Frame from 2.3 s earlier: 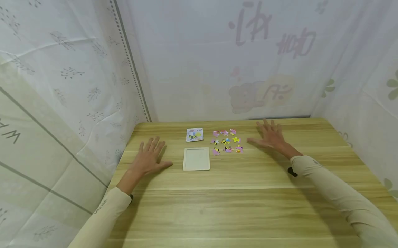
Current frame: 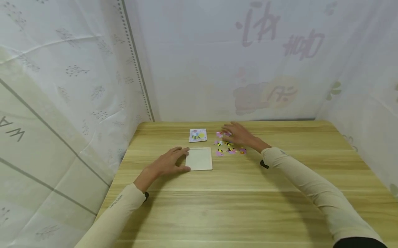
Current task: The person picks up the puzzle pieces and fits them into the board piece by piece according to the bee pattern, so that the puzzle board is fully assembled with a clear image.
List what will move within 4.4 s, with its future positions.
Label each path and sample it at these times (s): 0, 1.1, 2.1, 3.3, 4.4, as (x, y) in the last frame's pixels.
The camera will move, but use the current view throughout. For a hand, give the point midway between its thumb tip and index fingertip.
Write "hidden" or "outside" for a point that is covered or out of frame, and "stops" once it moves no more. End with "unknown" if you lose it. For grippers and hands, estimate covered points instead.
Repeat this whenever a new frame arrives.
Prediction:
pink corner puzzle piece: (219, 134) (218, 136) (205, 144) (190, 153) (191, 152)
right hand: (219, 134) (215, 136) (201, 146) (187, 154) (202, 144)

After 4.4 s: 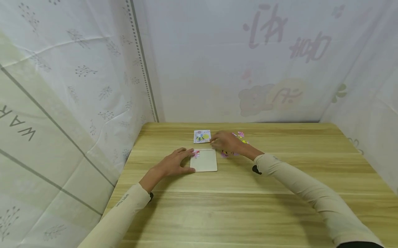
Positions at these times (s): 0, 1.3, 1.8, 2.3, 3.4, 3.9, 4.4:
pink puzzle piece with red patch: hidden (231, 135) (229, 137) (224, 139) (207, 150) (201, 152) (201, 153)
right hand: (207, 145) (226, 137) (224, 138) (221, 140) (205, 152) (200, 154) (199, 155)

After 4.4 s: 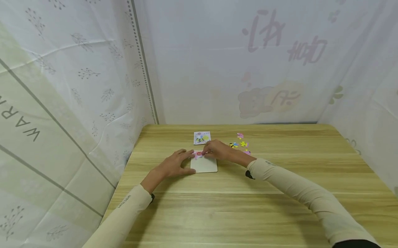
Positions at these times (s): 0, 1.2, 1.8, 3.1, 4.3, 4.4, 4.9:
pink corner puzzle piece with yellow tab: (241, 136) (241, 136) hidden (239, 138) (224, 144) (222, 146) (215, 152)
right hand: (200, 156) (208, 150) (227, 141) (235, 138) (221, 147) (220, 148) (212, 154)

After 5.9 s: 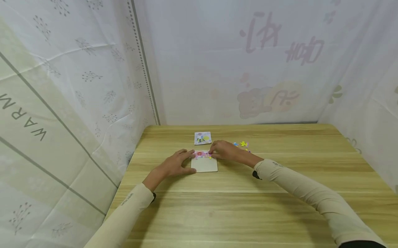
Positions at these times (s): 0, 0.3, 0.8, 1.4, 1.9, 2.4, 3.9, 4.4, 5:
pink puzzle piece with bee wing and tail: (223, 145) (223, 145) (223, 145) (221, 145) (220, 145) (214, 150) (198, 160) stops
right hand: (206, 156) (206, 155) (216, 145) (217, 146) (216, 146) (211, 151) (193, 161) stops

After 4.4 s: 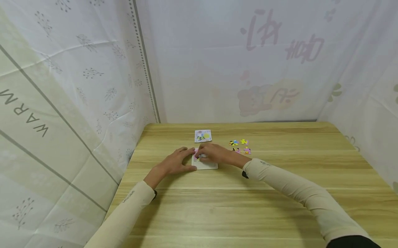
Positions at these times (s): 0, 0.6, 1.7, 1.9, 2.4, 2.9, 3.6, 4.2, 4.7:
puzzle piece with bee stripes and blue wing: (234, 143) (234, 143) (234, 143) (234, 143) (234, 143) (234, 142) (230, 141) (226, 146) (218, 150)
right hand: (193, 159) (193, 159) (206, 153) (213, 149) (226, 144) (228, 144) (226, 143) (222, 145) (214, 150)

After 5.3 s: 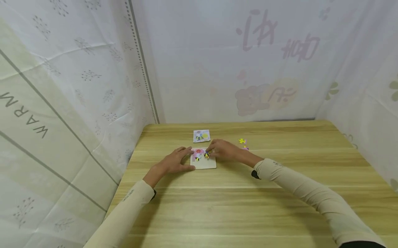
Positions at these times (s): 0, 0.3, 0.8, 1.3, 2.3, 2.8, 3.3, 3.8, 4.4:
right hand: (204, 156) (201, 158) (198, 159) (198, 159) (207, 153) (220, 146) (231, 143) (238, 142) (233, 144)

